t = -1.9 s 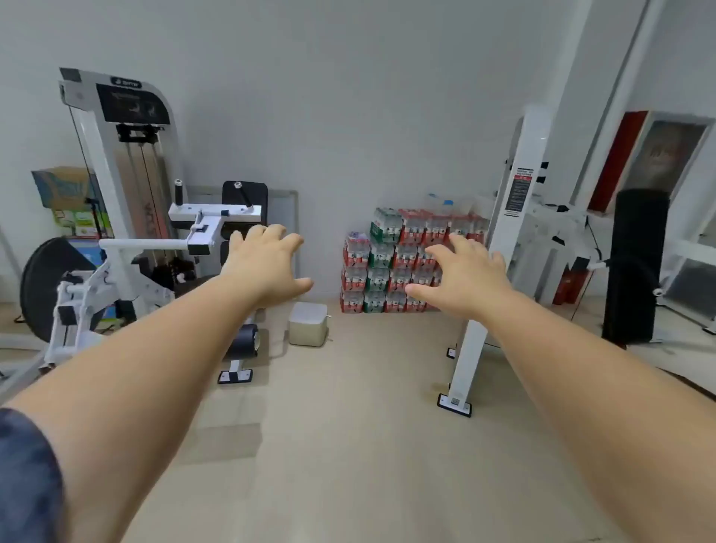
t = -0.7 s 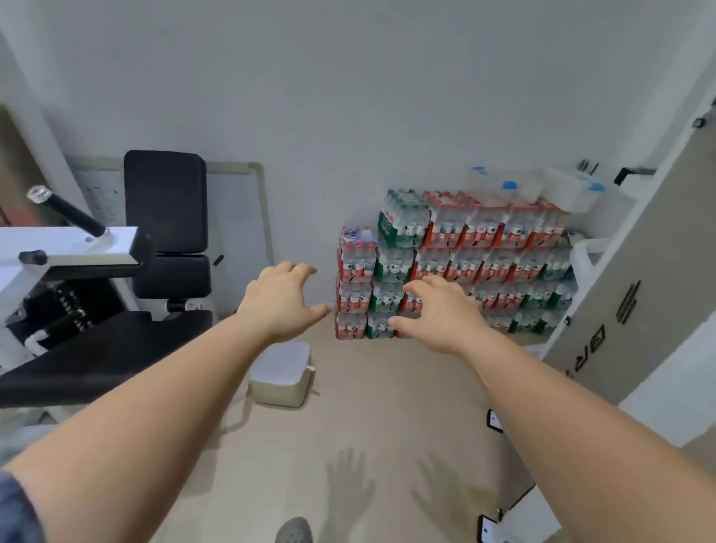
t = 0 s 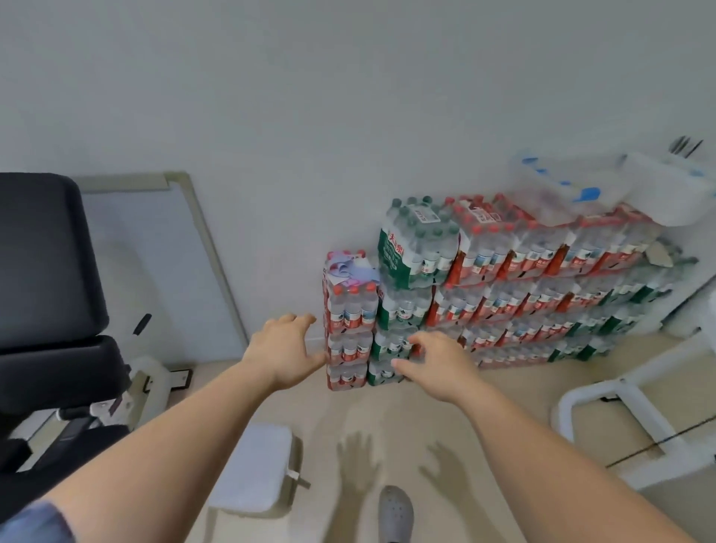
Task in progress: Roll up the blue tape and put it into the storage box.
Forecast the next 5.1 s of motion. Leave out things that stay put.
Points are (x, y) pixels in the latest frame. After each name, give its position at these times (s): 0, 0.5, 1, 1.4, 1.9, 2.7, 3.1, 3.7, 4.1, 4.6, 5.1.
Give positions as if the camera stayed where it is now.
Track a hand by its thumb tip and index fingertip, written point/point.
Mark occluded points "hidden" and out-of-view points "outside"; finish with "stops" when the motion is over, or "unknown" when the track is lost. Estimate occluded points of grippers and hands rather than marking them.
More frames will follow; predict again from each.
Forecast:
light blue band: (352, 271) (352, 271) (346, 270) (342, 281) (350, 252) (442, 213) (500, 215) (488, 224) (489, 223) (490, 218) (487, 205)
left hand: (332, 350)/(313, 317) (350, 268)/(335, 261) (339, 251)/(334, 250) (334, 262)/(334, 260) (347, 230)/(347, 228) (446, 185)/(445, 182) (500, 189)/(497, 193) (483, 196)/(483, 196) (471, 194)/(476, 193) (465, 191)/(469, 187) (402, 199)/(401, 198)
right hand: (390, 359)/(407, 339) (380, 262)/(387, 263) (360, 251)/(360, 253) (347, 259)/(343, 259) (355, 229)/(350, 230) (456, 187)/(458, 179) (509, 189)/(512, 184) (492, 194)/(494, 189) (483, 194)/(483, 187) (482, 189)/(476, 188) (420, 191)/(413, 193)

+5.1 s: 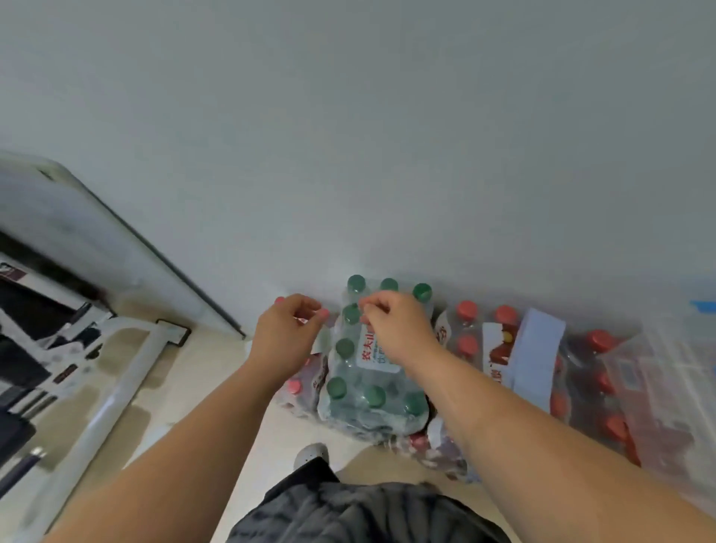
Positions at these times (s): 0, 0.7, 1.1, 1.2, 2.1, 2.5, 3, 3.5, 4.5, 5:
off-white band: (279, 344) (278, 344) (278, 355) (277, 354) (275, 310) (346, 342) (457, 402) (467, 377) (467, 397) (477, 356)
left hand: (321, 314)/(322, 309) (233, 346)/(238, 340) (251, 347)/(250, 344) (252, 345)/(248, 345) (263, 281)/(267, 278) (348, 295)/(346, 294) (468, 325)/(464, 330) (492, 306)/(493, 307) (476, 361)/(490, 328) (294, 331)/(296, 304)
right hand: (369, 303)/(356, 302) (276, 334)/(283, 329) (277, 347)/(280, 345) (276, 348)/(279, 347) (265, 305)/(261, 316) (344, 336)/(359, 314) (472, 422)/(476, 405) (482, 388)/(491, 360) (481, 399)/(486, 375) (329, 327)/(339, 291)

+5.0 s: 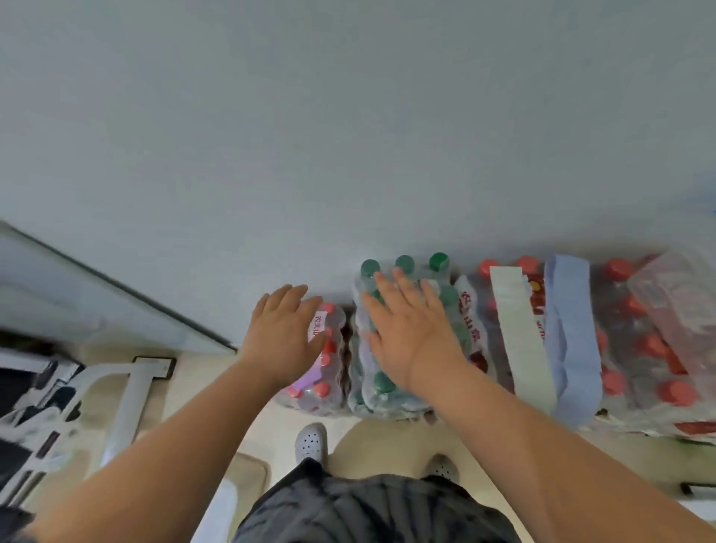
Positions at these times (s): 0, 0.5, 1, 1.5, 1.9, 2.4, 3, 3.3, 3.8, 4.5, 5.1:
light blue band: (574, 338) (574, 338) (574, 338) (574, 338) (574, 338) (574, 338) (574, 338) (574, 338) (574, 338) (574, 338) (557, 352)
pink-purple band: (308, 376) (308, 376) (308, 376) (307, 360) (283, 349) (336, 357) (416, 387) (423, 358) (422, 342) (414, 309) (414, 309)
left hand: (323, 335)/(314, 305) (254, 330)/(256, 314) (279, 311)/(280, 304) (271, 321)/(269, 319) (243, 328)/(235, 325) (306, 324)/(299, 326) (415, 338)/(408, 349) (415, 296)/(413, 302) (400, 267)/(399, 262) (523, 281)/(518, 276) (574, 264)/(556, 247)
right hand: (366, 321)/(364, 281) (296, 342)/(301, 313) (293, 344)/(292, 311) (300, 318)/(294, 302) (265, 316)/(261, 317) (344, 327)/(336, 327) (450, 337)/(443, 338) (447, 294)/(441, 294) (430, 280)/(427, 261) (577, 290)/(573, 274) (572, 291)/(558, 272)

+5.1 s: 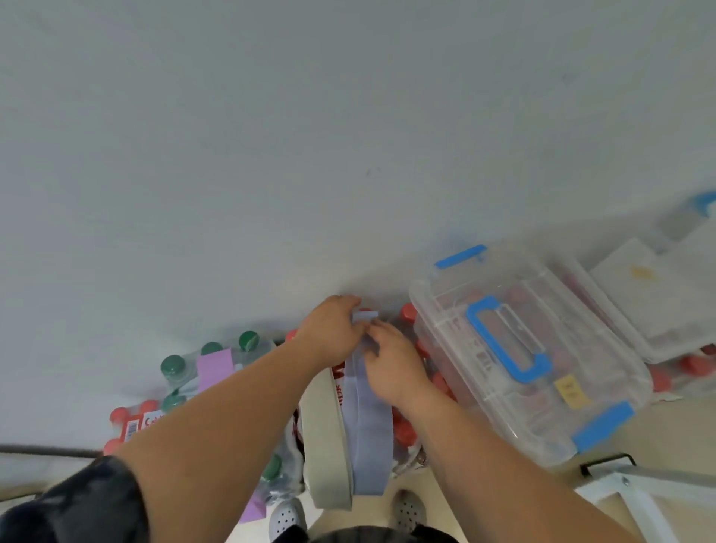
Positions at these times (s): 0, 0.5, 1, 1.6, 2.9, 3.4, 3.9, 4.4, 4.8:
light blue band: (368, 409) (368, 407) (381, 432) outside outside outside outside outside outside
left hand: (364, 320)/(356, 303) (360, 317)/(362, 322) (360, 354)/(369, 363) outside outside outside outside outside outside
right hand: (366, 346)/(359, 327) (376, 351)/(377, 325) (401, 369)/(388, 339) outside outside outside outside outside outside

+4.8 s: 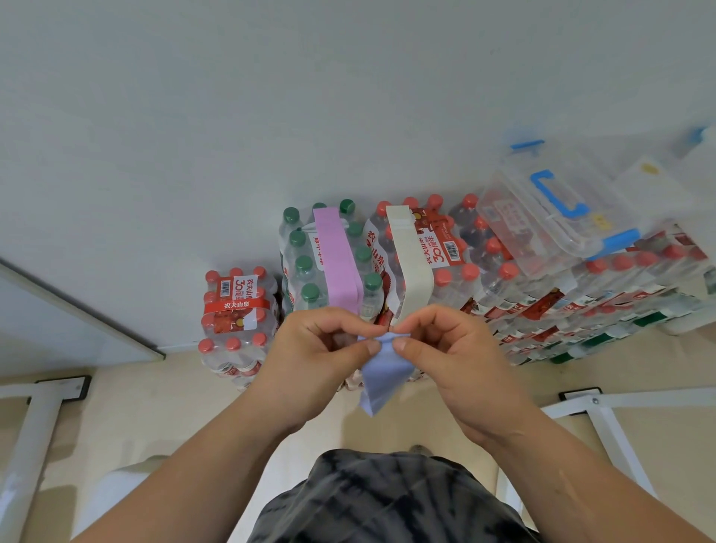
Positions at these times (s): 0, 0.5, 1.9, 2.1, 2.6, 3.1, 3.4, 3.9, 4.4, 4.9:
light blue band: (383, 369) (374, 375) (367, 359) (362, 366) (370, 353) (373, 368) (376, 344) (376, 349) (380, 350) (390, 342)
left hand: (372, 342)/(384, 333) (370, 340)/(379, 328) (357, 329)/(365, 323) (357, 331)/(360, 322) (363, 326)/(368, 312) (370, 327)/(373, 312) (369, 320)/(373, 306) (369, 320)/(373, 306) (374, 314)/(378, 299) (379, 315)/(388, 301)
right hand: (394, 342)/(392, 335) (383, 340)/(385, 335) (371, 331)/(377, 324) (371, 327)/(376, 323) (382, 321)/(390, 324) (388, 313)/(397, 325) (390, 314)/(400, 313) (389, 311)/(398, 310) (400, 310)/(412, 296) (409, 312)/(407, 311)

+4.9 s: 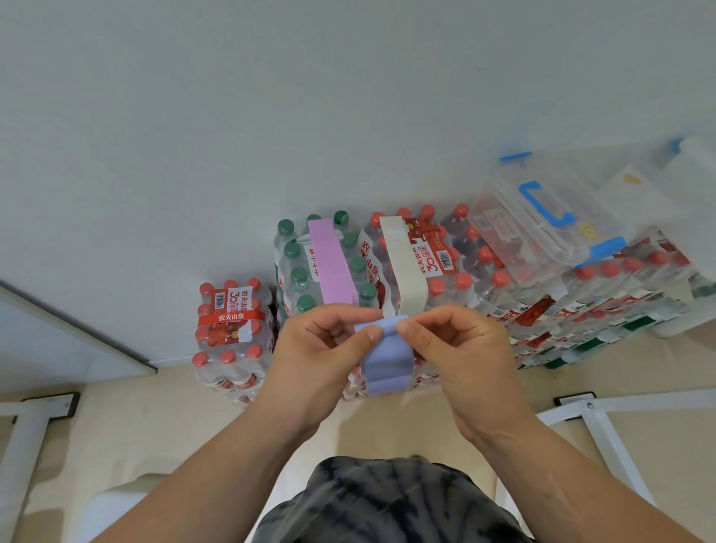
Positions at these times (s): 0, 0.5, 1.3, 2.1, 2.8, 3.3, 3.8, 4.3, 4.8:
light blue band: (387, 353) (393, 352) (509, 303) (588, 270) (613, 265) (609, 261) (611, 267) (611, 264) (616, 265)
left hand: (375, 326)/(384, 313) (384, 334)/(389, 321) (504, 284)/(514, 267) (566, 257)/(588, 240) (599, 251)/(608, 238) (596, 259)/(607, 238) (597, 257)/(609, 238) (595, 256)/(616, 232) (605, 246)/(607, 235)
right hand: (405, 323)/(403, 322) (405, 332)/(411, 327) (516, 275)/(530, 271) (585, 255)/(605, 255) (616, 248)/(627, 239) (619, 247)/(623, 252) (615, 247)/(622, 248) (610, 249)/(630, 247) (619, 248)/(632, 246)

